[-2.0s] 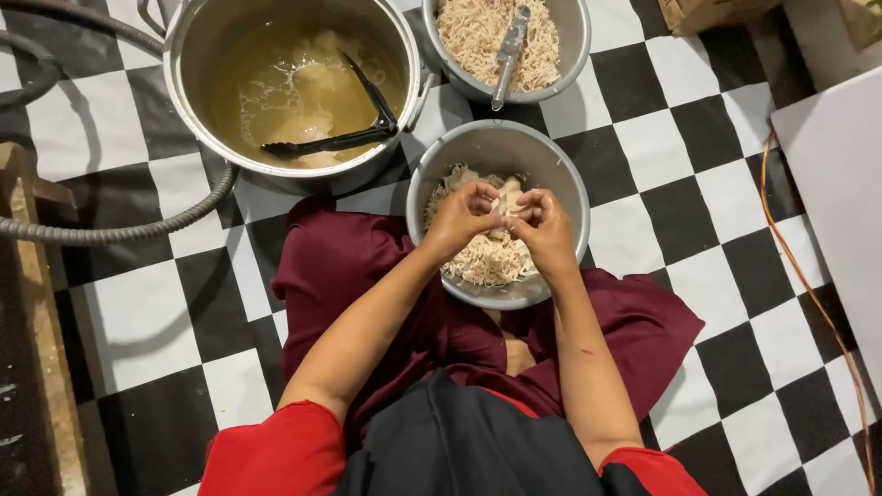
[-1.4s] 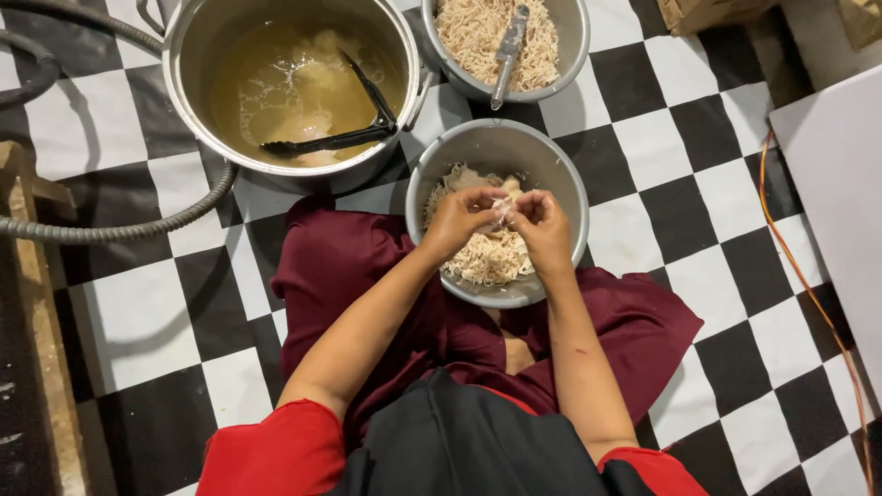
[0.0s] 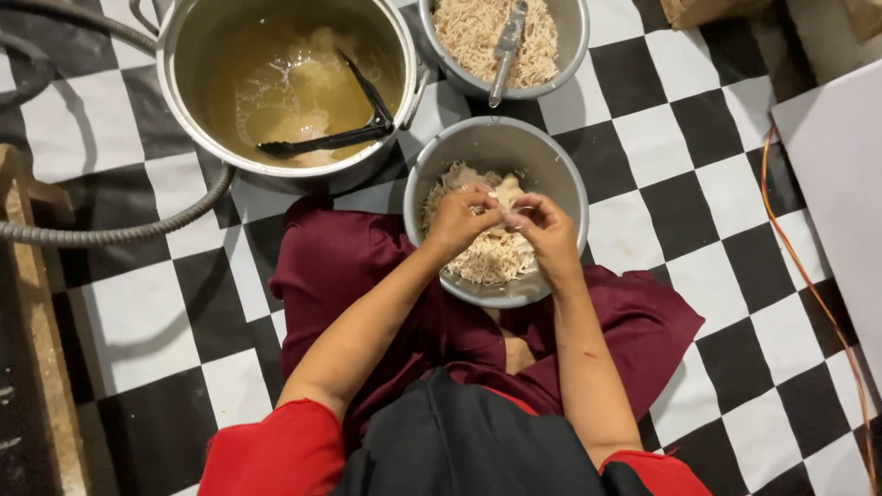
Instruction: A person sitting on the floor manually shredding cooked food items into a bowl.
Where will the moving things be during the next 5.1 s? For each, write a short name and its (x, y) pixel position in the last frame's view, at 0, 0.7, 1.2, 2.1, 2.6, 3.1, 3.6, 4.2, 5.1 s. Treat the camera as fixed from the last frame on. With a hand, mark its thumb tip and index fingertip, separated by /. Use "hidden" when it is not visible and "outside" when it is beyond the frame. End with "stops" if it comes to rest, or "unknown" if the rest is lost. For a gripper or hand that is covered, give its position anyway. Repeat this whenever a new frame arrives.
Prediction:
small piece of cooked chicken: (504, 207) (489, 200) (489, 193) (500, 204) (502, 213) (499, 212) (502, 211) (503, 208) (507, 206)
left hand: (504, 217)/(500, 209) (486, 207)/(487, 161) (491, 199)/(479, 159) (502, 214)/(495, 165) (500, 216)/(494, 165) (501, 212)/(494, 166) (502, 212)/(494, 166) (501, 215)/(495, 166) (503, 214)/(492, 157)
right hand: (502, 218)/(511, 203) (533, 207)/(534, 204) (531, 209)/(541, 192) (501, 211)/(503, 207) (505, 212)/(508, 208) (502, 212)/(503, 208) (505, 219)/(506, 213) stops

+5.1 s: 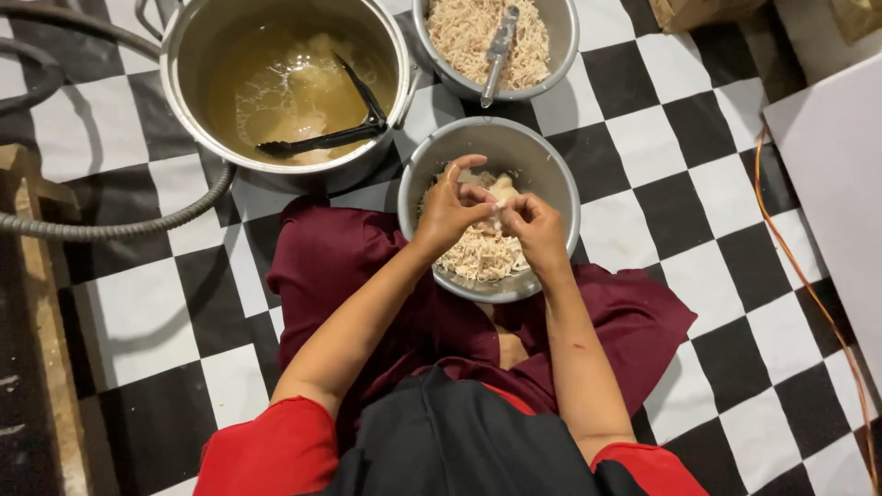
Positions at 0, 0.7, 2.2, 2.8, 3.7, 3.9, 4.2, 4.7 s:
left hand: (494, 211)/(483, 156) (491, 199)/(485, 156) (507, 233)/(500, 223) (492, 222)/(490, 211) (495, 218)/(490, 207) (498, 221)/(497, 216) (492, 218)/(489, 211) (492, 219)/(489, 210)
right hand: (500, 211)/(504, 208) (518, 205)/(518, 203) (507, 222)/(510, 214) (497, 227)/(507, 196) (514, 211)/(506, 205) (501, 216)/(503, 205) stops

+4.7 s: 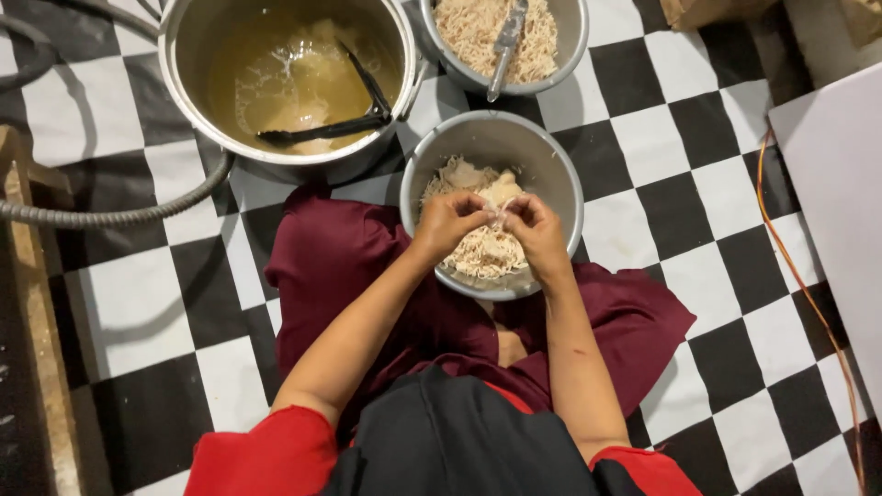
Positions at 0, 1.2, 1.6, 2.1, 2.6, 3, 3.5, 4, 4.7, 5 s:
left hand: (494, 216)/(491, 206) (492, 218)/(487, 191) (494, 220)/(493, 190) (490, 220)/(490, 187) (494, 224)/(494, 189) (492, 219)/(486, 184) (492, 220)/(490, 179) (494, 218)/(490, 180) (490, 216)/(488, 177) (483, 218)/(488, 201)
right hand: (498, 217)/(503, 209) (499, 211)/(499, 203) (501, 217)/(502, 199) (507, 215)/(505, 202) (505, 213)/(505, 203) (495, 215)/(502, 205) (496, 218)/(506, 205) (503, 217)/(504, 203) (506, 215)/(504, 209) (518, 214)/(519, 204)

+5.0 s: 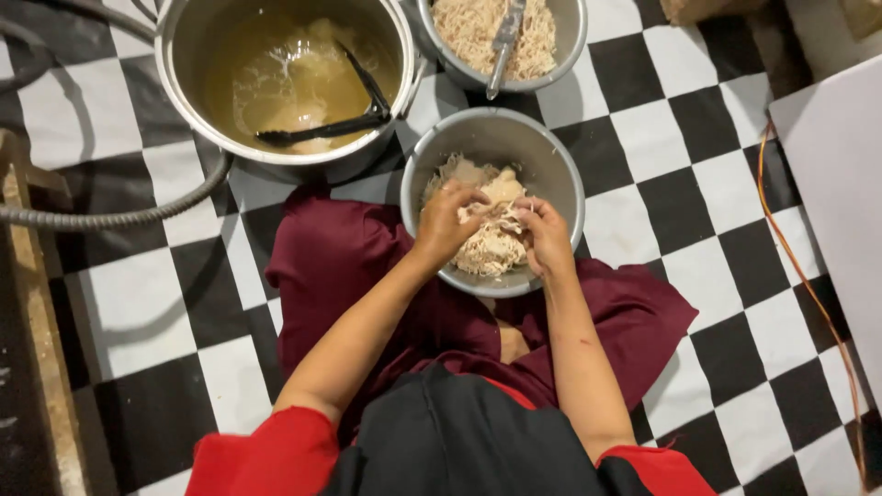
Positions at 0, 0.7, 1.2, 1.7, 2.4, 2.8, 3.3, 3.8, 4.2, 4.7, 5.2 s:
small piece of cooked chicken: (493, 212) (501, 210) (498, 208) (508, 215) (499, 198) (478, 179) (468, 202) (504, 203) (477, 193) (495, 203) (486, 204)
left hand: (482, 216)/(488, 199) (501, 223)/(499, 199) (498, 215)/(492, 178) (505, 227)/(502, 216) (489, 196)/(488, 188) (472, 182)/(469, 162) (467, 206)/(475, 196) (502, 214)/(500, 205) (480, 196)/(480, 190) (492, 205)/(490, 200) (481, 200)/(480, 190)
right hand: (518, 212)/(519, 202) (501, 221)/(510, 199) (499, 213)/(504, 202) (519, 225)/(519, 200) (512, 198)/(515, 187) (524, 184)/(530, 171) (518, 236)/(520, 223) (516, 205)/(517, 184) (513, 269)/(501, 258) (504, 204)/(504, 200) (506, 205)/(509, 205)

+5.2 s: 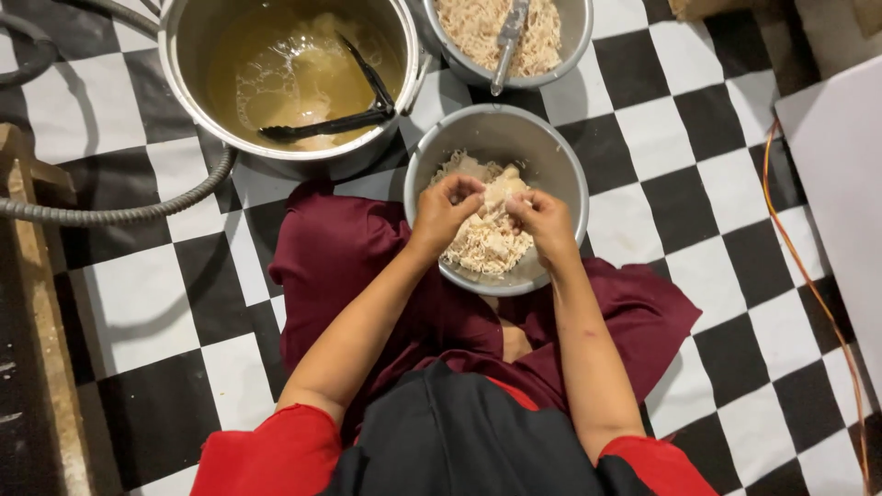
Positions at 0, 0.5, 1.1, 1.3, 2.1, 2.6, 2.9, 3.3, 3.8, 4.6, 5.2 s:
small piece of cooked chicken: (489, 201) (499, 209) (506, 211) (511, 211) (494, 200) (493, 201) (505, 211) stops
left hand: (484, 197)/(483, 187) (498, 211)/(493, 210) (475, 212)/(473, 180) (512, 230)/(502, 218) (497, 206)/(492, 191) (486, 199)/(490, 188) (501, 211)/(499, 205) (502, 213)/(500, 208) (502, 215)/(498, 184) (509, 219)/(501, 172) (508, 217)/(495, 164)
right hand: (509, 203)/(511, 203) (511, 206)/(513, 203) (518, 203)/(519, 201) (520, 204)/(522, 201) (518, 210)/(518, 202) (516, 210)/(531, 192) (513, 219)/(527, 199) (507, 213)/(508, 205) (519, 206)/(519, 197) (510, 215)/(521, 203) (505, 212)/(518, 196)

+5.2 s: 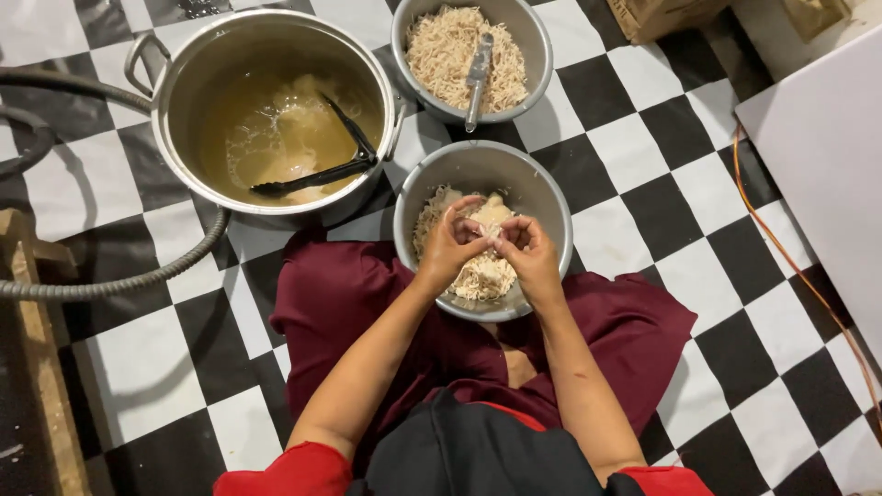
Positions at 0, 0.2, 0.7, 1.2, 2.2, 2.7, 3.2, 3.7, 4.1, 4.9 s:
left hand: (495, 245)/(477, 196) (490, 248)/(480, 204) (492, 247)/(476, 198) (489, 245)/(479, 201) (484, 242)/(484, 210) (491, 249)/(480, 252) (480, 236)/(484, 236) (489, 239)/(488, 235) (489, 238)/(489, 230) (482, 235)/(482, 227)
right hand: (492, 241)/(502, 224) (496, 243)/(503, 226) (492, 245)/(497, 227) (490, 245)/(496, 232) (503, 233)/(504, 228) (527, 250)/(526, 237) (510, 243)/(510, 233) (492, 244)/(497, 221) (501, 241)/(501, 228) (506, 241)/(512, 223)

